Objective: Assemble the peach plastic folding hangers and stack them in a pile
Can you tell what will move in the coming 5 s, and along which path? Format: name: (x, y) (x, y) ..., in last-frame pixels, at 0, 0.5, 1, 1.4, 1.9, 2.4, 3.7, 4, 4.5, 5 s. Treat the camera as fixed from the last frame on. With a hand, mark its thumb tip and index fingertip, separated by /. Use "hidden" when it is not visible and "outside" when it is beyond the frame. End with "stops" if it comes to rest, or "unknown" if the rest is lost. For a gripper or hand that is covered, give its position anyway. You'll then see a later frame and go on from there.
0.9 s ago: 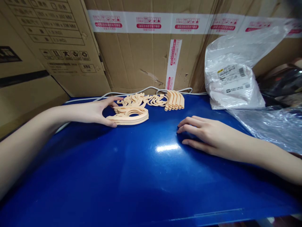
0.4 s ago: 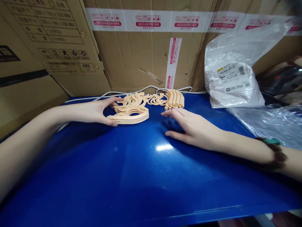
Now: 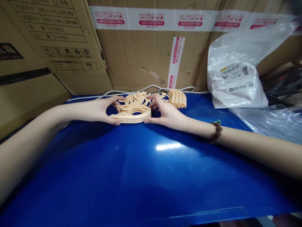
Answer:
left hand: (122, 122)/(125, 98) (121, 122)/(125, 96) (121, 122)/(124, 95) (121, 122)/(124, 96) (122, 121)/(124, 96) (120, 120)/(125, 96) (121, 121)/(125, 97) (119, 94)/(117, 93) (127, 92)/(117, 98) (125, 98)/(121, 99)
right hand: (145, 122)/(145, 99) (145, 120)/(144, 100) (147, 120)/(145, 102) (147, 120)/(146, 103) (146, 119)/(145, 103) (146, 119)/(145, 102) (151, 118)/(149, 100) (174, 130)/(169, 120) (180, 133)/(173, 127) (182, 134)/(173, 127)

